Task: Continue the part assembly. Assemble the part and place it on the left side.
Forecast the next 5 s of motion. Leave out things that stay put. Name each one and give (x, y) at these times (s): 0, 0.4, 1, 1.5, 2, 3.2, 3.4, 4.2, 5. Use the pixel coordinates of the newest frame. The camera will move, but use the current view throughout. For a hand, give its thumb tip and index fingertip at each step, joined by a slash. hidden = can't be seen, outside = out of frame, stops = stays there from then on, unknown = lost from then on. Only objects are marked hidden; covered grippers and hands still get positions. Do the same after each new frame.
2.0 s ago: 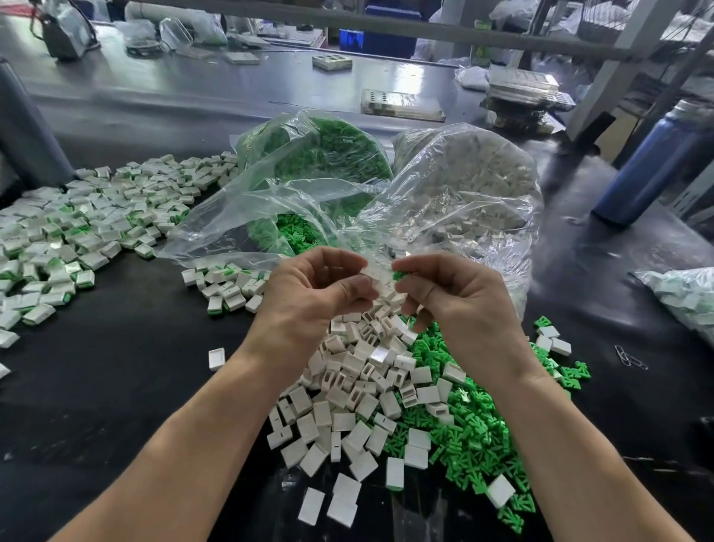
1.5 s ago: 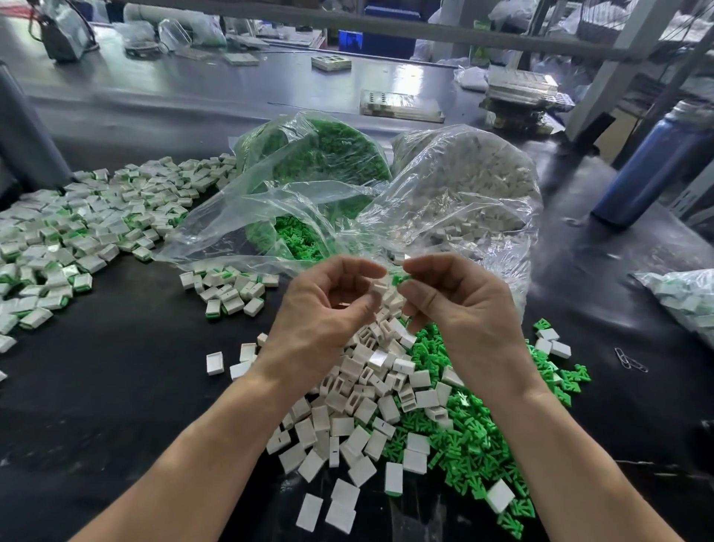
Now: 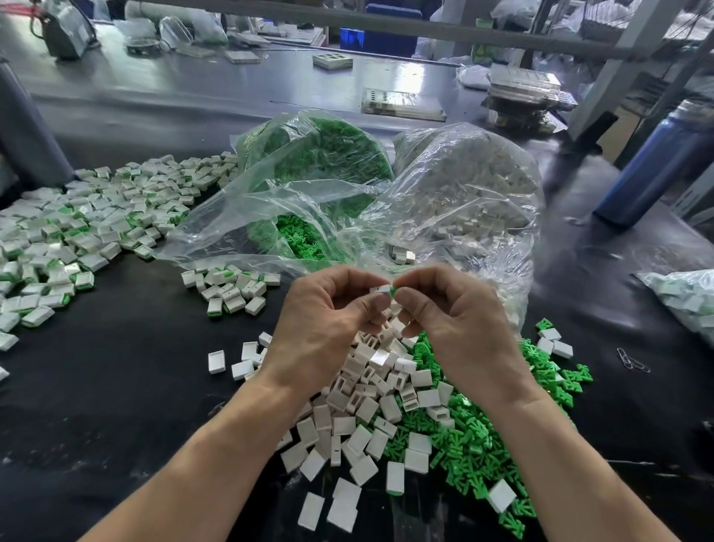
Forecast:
white plastic housing: (383, 291) (382, 296) (389, 281) (426, 299) (425, 296) (382, 287) hidden hidden hidden
green plastic clip: (393, 291) (390, 297) (400, 281) (438, 299) (436, 296) (389, 288) hidden hidden hidden
left hand: (390, 298)/(389, 288) (382, 304)/(389, 296) (394, 292)/(394, 286) (431, 311)/(430, 298) (431, 306)/(431, 299) (384, 299)/(385, 287) (313, 276)/(315, 274) (342, 300)/(322, 303) (367, 287)/(356, 274)
right hand: (399, 298)/(394, 289) (397, 301)/(392, 297) (427, 265)/(402, 271) (434, 263)/(395, 287) (436, 266)/(393, 288) (407, 285)/(402, 278) (426, 278)/(424, 278) (426, 322)/(443, 328) (432, 284)/(434, 278)

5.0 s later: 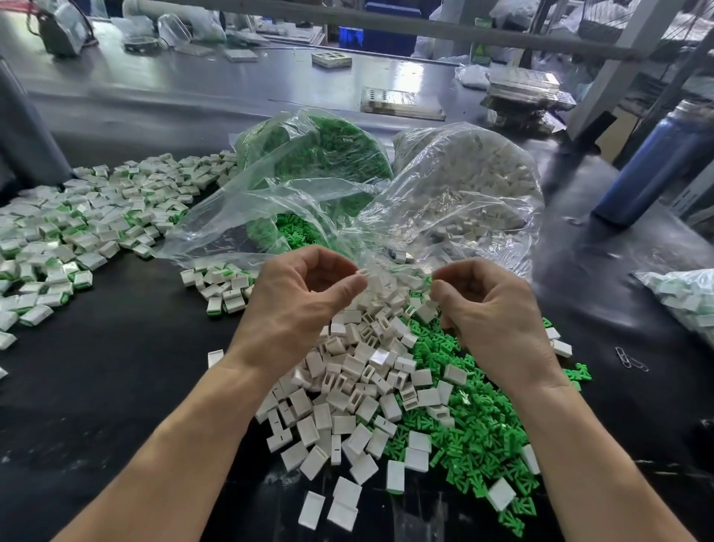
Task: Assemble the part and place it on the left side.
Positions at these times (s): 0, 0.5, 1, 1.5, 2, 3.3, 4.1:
white plastic housing: (361, 274) (376, 283) (377, 294) (383, 286) (382, 296) (385, 304) (388, 290)
green plastic clip: (428, 280) (412, 276) (392, 285) (398, 286) (393, 294) (393, 304) (398, 290)
left hand: (368, 286)/(357, 273) (391, 297)/(381, 275) (406, 306)/(381, 289) (396, 296)/(389, 280) (381, 304)/(386, 295) (381, 308)/(392, 300) (385, 298)/(392, 287)
right hand: (433, 284)/(434, 277) (422, 278)/(417, 271) (406, 293)/(399, 287) (406, 292)/(401, 291) (398, 307)/(399, 301) (400, 313)/(395, 312) (401, 299)/(397, 298)

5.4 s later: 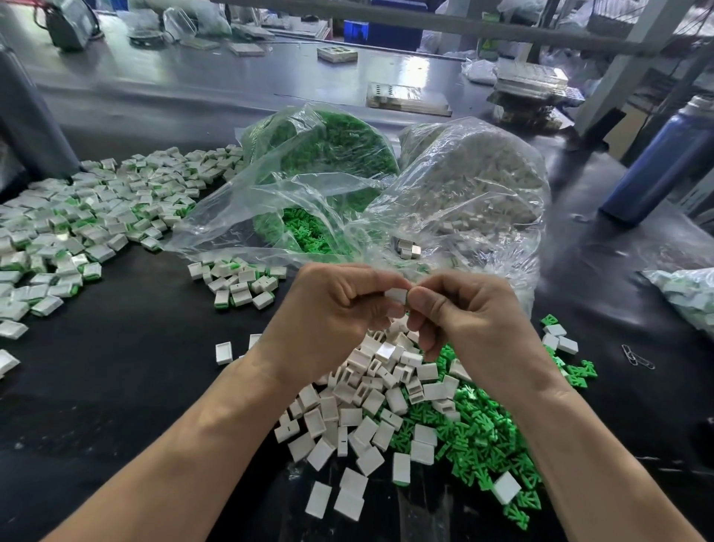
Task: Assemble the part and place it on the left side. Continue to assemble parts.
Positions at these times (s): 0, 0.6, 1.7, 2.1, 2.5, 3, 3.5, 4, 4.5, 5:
white plastic housing: (396, 295) (398, 277) (435, 295) (433, 287) (433, 283) hidden hidden hidden hidden hidden
green plastic clip: (407, 296) (411, 278) (445, 293) (444, 287) (444, 280) hidden hidden hidden hidden hidden
left hand: (394, 303)/(426, 281) (407, 290)/(408, 274) (445, 304)/(444, 293) (444, 296)/(442, 289) (440, 294)/(439, 284) (321, 263)/(321, 249) (284, 268)/(270, 258) (366, 301)/(363, 285) (368, 310)/(365, 291) (363, 314)/(369, 304)
right hand: (409, 296)/(405, 310) (439, 256)/(411, 291) (444, 268)/(410, 298) (449, 259)/(400, 264) (457, 246)/(403, 274) (444, 287)/(457, 313) (443, 301)/(448, 300) (436, 313)/(435, 296) (436, 304)/(438, 304) (425, 312)/(439, 314)

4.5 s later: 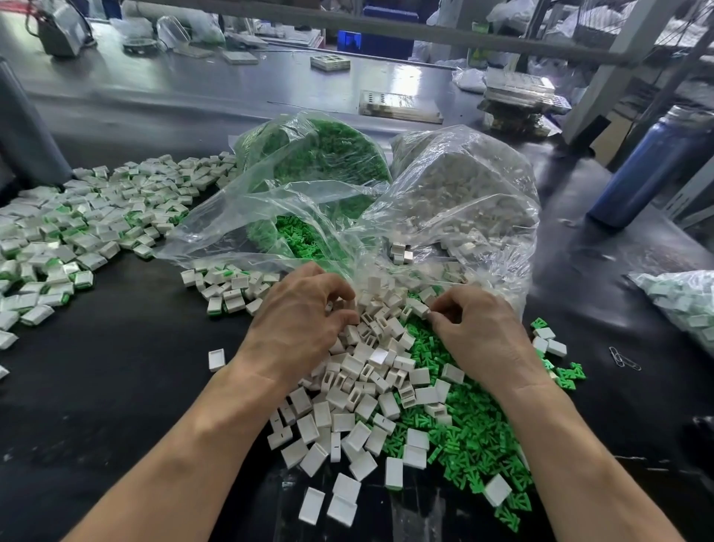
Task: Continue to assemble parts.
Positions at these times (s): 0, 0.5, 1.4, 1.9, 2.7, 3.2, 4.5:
white plastic housing: hidden hidden (368, 317) (388, 285) stops
green plastic clip: hidden hidden (420, 295) (407, 289) (396, 292) (395, 289) (400, 284)
left hand: (360, 316)/(357, 297) (355, 320)/(361, 309) (367, 316)/(368, 306) (390, 303)/(383, 284) (392, 296)/(395, 273) (388, 296)/(396, 265) (391, 290)/(390, 282)
right hand: (427, 309)/(429, 309) (416, 317)/(430, 319) (428, 289)/(425, 291) (415, 289)/(405, 290) (407, 288)/(394, 288) (409, 287)/(398, 285) (403, 292)/(400, 284)

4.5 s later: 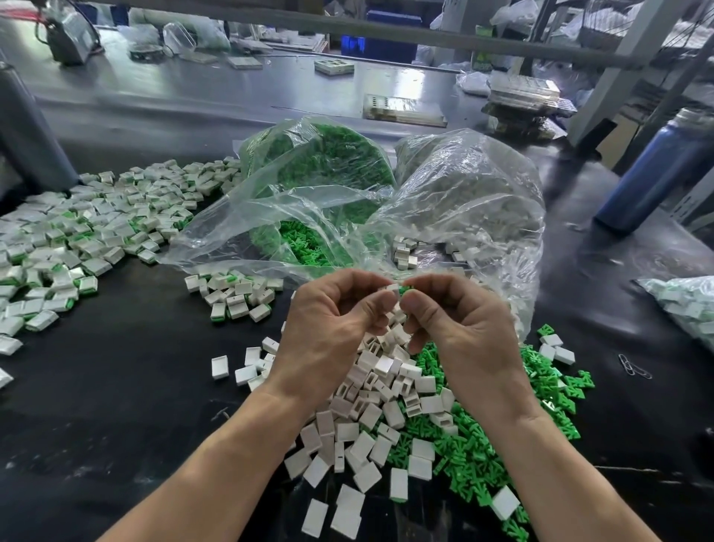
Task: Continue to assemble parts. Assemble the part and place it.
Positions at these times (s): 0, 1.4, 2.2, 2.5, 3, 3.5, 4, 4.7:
white plastic housing: (393, 289) (426, 300) (426, 305) (426, 305) (424, 304) (414, 295) (388, 290) hidden
green plastic clip: (403, 291) (438, 299) (435, 302) (436, 301) (433, 300) (425, 293) (396, 290) hidden
left hand: (394, 297)/(393, 290) (429, 311)/(428, 305) (431, 313)/(432, 308) (431, 312)/(433, 307) (430, 309)/(432, 307) (420, 303)/(419, 293) (394, 302)/(391, 288) (269, 270)/(266, 262)
right hand: (406, 299)/(403, 291) (443, 268)/(395, 303) (445, 280)/(391, 287) (446, 279)/(394, 282) (445, 276)/(392, 284) (442, 263)/(391, 300) (403, 290)/(400, 291) (438, 305)/(437, 305)

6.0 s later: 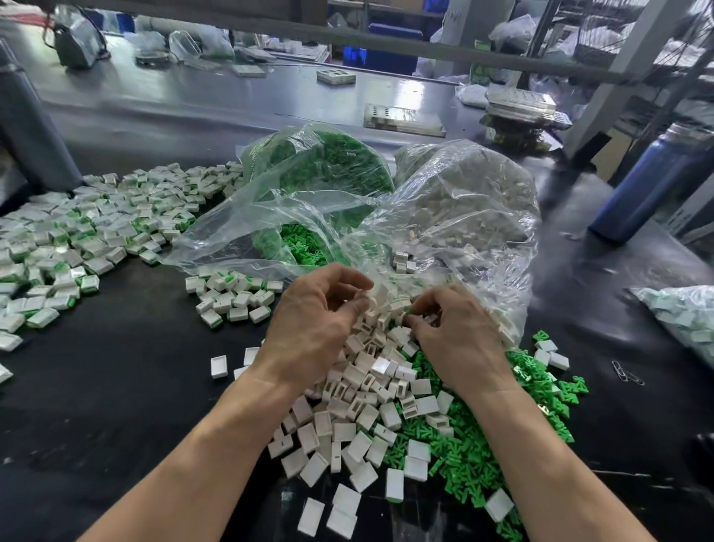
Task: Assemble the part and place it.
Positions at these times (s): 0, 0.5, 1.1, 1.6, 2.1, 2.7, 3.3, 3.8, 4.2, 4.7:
white plastic housing: (367, 294) (369, 288) (380, 292) (380, 298) (387, 294) (385, 291) (386, 296) (388, 295) (387, 288) (419, 302)
green plastic clip: hidden (401, 289) (397, 290) (392, 297) (396, 294) (392, 291) (393, 297) (396, 292) (399, 289) (431, 302)
left hand: (368, 303)/(372, 285) (369, 297)/(373, 281) (384, 302)/(382, 283) (381, 308)/(384, 293) (390, 305)/(388, 293) (387, 298)/(388, 292) (381, 304)/(388, 300) (384, 301)/(393, 298) (388, 295)/(390, 289) (421, 310)/(422, 308)
right hand: (405, 314)/(412, 309) (403, 297)/(405, 285) (402, 301)/(395, 285) (396, 309)/(393, 295) (407, 295)/(400, 290) (402, 295)/(399, 296) (398, 305)/(398, 309) (399, 305)/(396, 303) (428, 273)/(396, 291) (431, 269)/(391, 291)

